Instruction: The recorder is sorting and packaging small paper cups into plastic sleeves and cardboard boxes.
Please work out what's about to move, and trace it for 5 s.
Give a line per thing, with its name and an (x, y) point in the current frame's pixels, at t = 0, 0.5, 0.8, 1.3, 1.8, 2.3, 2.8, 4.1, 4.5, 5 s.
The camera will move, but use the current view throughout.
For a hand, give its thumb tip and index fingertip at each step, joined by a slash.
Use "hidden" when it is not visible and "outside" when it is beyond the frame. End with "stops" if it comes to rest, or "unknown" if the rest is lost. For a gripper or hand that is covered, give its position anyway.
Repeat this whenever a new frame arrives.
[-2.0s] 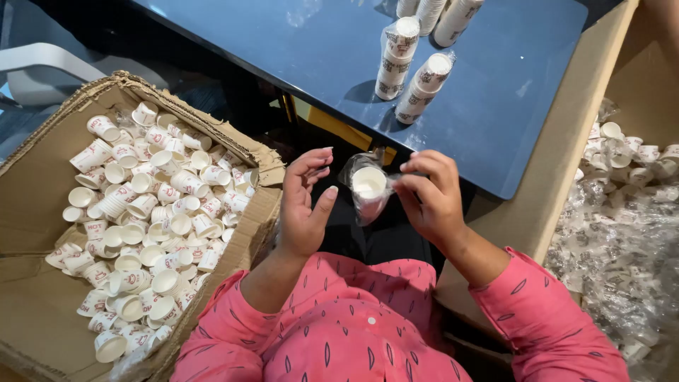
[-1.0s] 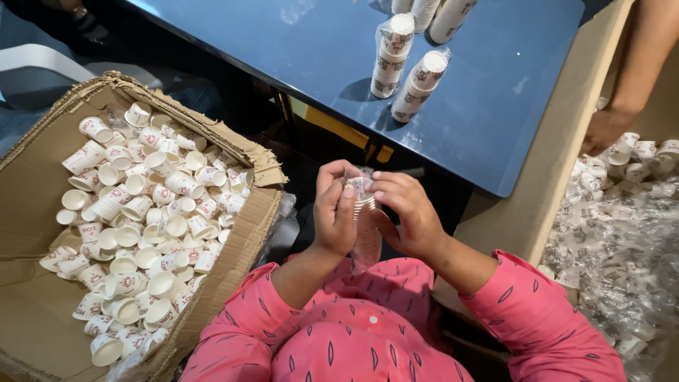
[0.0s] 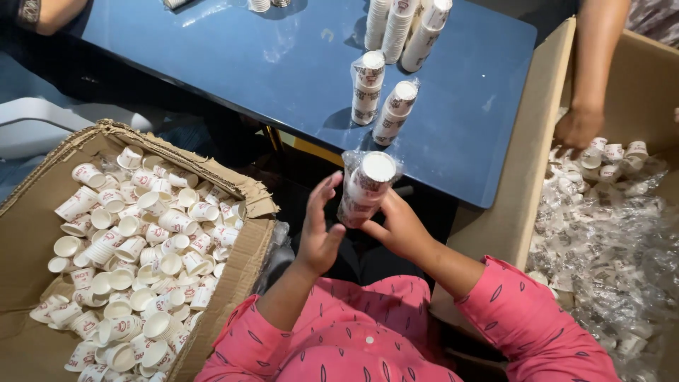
sleeved stack of paper cups: (366, 191) (315, 94) (323, 83) (380, 72) (379, 60) (375, 63) (362, 69) stops
sleeved stack of paper cups: (367, 88) (367, 88) (367, 88) (420, 49) (434, 42) (410, 41) (395, 40) stops
sleeved stack of paper cups: (394, 114) (394, 114) (394, 114) (402, 93) (403, 75) (397, 82) (387, 82) stops
torn cardboard box of cups: (122, 265) (122, 265) (122, 265) (122, 265) (122, 265) (122, 265) (122, 265) (122, 265) (42, 357) (79, 310)
left hand: (344, 227)/(330, 183) (331, 115)/(296, 94) (346, 117)/(292, 78) (382, 108)/(366, 78) (375, 96)/(361, 62) (377, 107)/(354, 62) (367, 119)/(336, 84) (203, 252)/(174, 241) (260, 245)/(245, 223) (525, 311)/(539, 275)
right hand: (361, 225)/(358, 194) (372, 262)/(355, 222) (370, 196)/(396, 145) (382, 120)/(401, 101) (381, 109)/(403, 88) (380, 114)/(407, 76) (384, 125)/(430, 85) (507, 311)/(503, 290) (512, 317)/(505, 300) (582, 310)/(582, 298)

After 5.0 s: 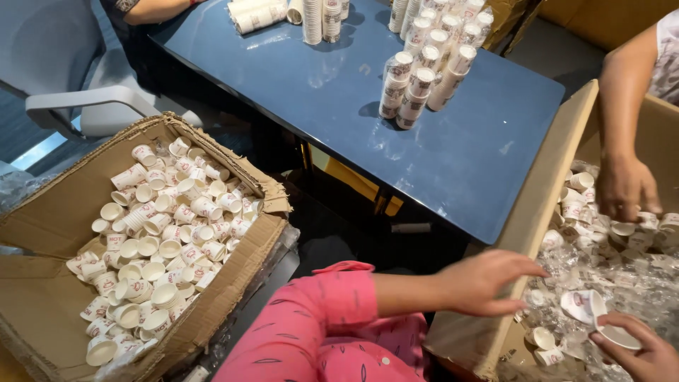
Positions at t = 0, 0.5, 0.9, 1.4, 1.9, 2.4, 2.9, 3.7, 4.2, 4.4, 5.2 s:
stack of nested white paper cups: (615, 329) (639, 333) (627, 334) (587, 319) (571, 327) (593, 312) (596, 308) (596, 306) (599, 314) (591, 311) (579, 320)
left hand: (524, 307)/(539, 274) (563, 343)/(582, 288) (573, 342)/(570, 337) (582, 343)/(595, 298) (574, 349)/(574, 313) (591, 328)/(588, 289) (597, 325)/(589, 287) (591, 320)/(611, 282) (596, 328)/(613, 298) (591, 332)/(584, 307) (590, 342)/(587, 321)
right hand: (590, 336)/(590, 326) (599, 324)/(618, 310) (625, 324)/(630, 316) (581, 322)/(601, 304) outside (539, 355)/(522, 351) (555, 324)/(560, 299) (488, 369)/(485, 350) outside/(479, 377) outside/(486, 380) (581, 348)/(568, 308)

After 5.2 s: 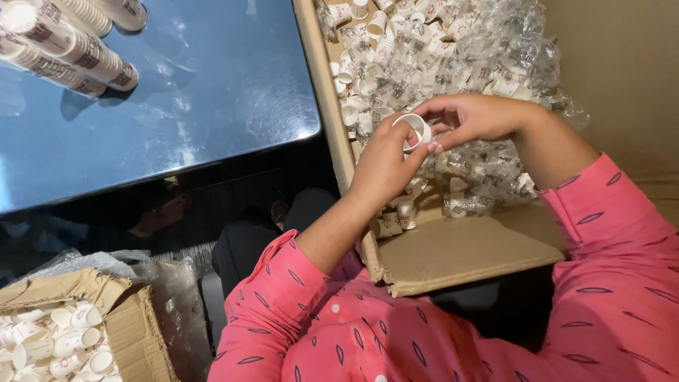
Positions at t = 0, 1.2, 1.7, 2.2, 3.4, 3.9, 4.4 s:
stack of nested white paper cups: (412, 134) (414, 143) (410, 148) (407, 130) (412, 131) (402, 123) (416, 142)
handful of paper cups: hidden hidden hidden hidden hidden (421, 139) (461, 110)
left hand: (429, 146)/(418, 127) (437, 154)/(393, 114) (428, 168)/(406, 95) (420, 144)/(400, 105) (428, 144)/(402, 101) (411, 139)/(389, 94) (417, 163)/(412, 110)
right hand: (434, 149)/(408, 122) (434, 88)/(430, 81) (426, 156)/(417, 150) (406, 167)/(396, 145) (419, 165)/(411, 145) (424, 150)/(405, 120) (454, 111)/(442, 86)

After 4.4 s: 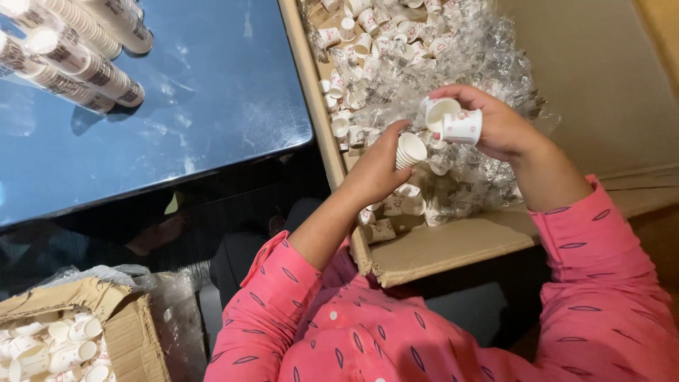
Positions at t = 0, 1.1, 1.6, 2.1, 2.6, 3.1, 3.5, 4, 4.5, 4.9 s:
stack of nested white paper cups: (410, 151) (412, 162) (429, 166) (414, 125) (415, 135) (389, 125) (213, 258) outside outside (130, 380)
torn cardboard box of cups: (72, 342) (72, 342) (72, 342) (72, 342) (72, 342) (72, 342) (72, 342) (72, 342) outside outside
left hand: (411, 170)/(405, 120) (408, 178)/(410, 121) (435, 181)/(431, 128) (424, 145)/(413, 103) (428, 153)/(416, 110) (405, 151)/(381, 100) (242, 264)/(197, 240) outside outside outside

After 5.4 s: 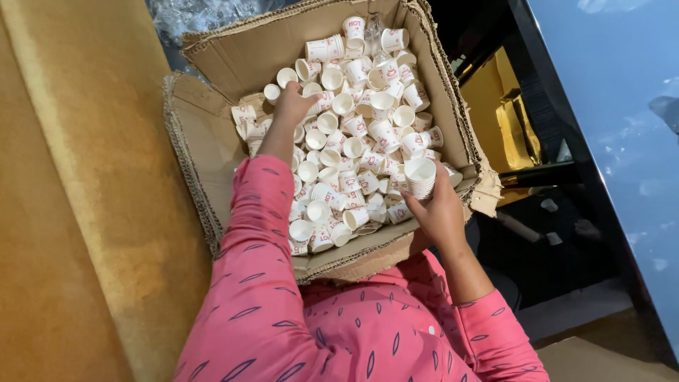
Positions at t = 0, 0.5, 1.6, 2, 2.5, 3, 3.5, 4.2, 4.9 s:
stack of nested white paper cups: (420, 177) (408, 178) (406, 173) (412, 161) (406, 168) (406, 161) (402, 163) (404, 163) (408, 161)
short stack of paper cups: (315, 104) (385, 146) hidden hidden hidden hidden hidden hidden hidden
white paper cup with red print: hidden hidden (384, 137) (404, 135) (405, 149) hidden hidden hidden hidden
left hand: (319, 99)/(296, 84) (366, 158)/(365, 129) (388, 144)/(382, 119) (397, 148)/(393, 130) (400, 159)/(397, 149) (335, 127)/(320, 99) (319, 124)/(318, 98) (321, 123)/(324, 113) (355, 153)/(356, 131)
right hand: (403, 193)/(433, 158) (403, 194)/(421, 159) (402, 191)/(416, 162) (403, 185)/(424, 154) stops

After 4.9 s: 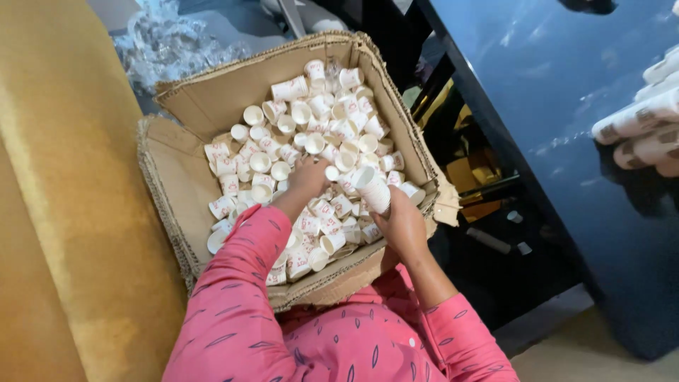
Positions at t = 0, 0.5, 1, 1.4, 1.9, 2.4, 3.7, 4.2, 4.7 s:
stack of nested white paper cups: (372, 190) (375, 191) (374, 195) (376, 201) (378, 186) (378, 185) (395, 177) (408, 170) (423, 165)
clear plastic sleeve: (333, 70) (333, 70) (333, 70) (333, 70) (333, 70) (333, 70) (351, 203) (346, 212) (355, 210)
left hand: (328, 184)/(328, 163) (338, 183)/(338, 160) (337, 182)/(351, 156) (359, 203)/(372, 175) (341, 163)/(337, 141) (346, 96)/(349, 78) (350, 195)/(362, 179) (344, 194)/(349, 184) (355, 214)/(361, 187)
right hand: (372, 213)/(385, 187) (376, 216)/(390, 191) (373, 219)/(389, 191) (372, 221)/(387, 192) (369, 214)/(388, 185) (374, 212)/(393, 185) (380, 198)/(380, 179) (394, 185)/(388, 171) (398, 172)/(412, 165)

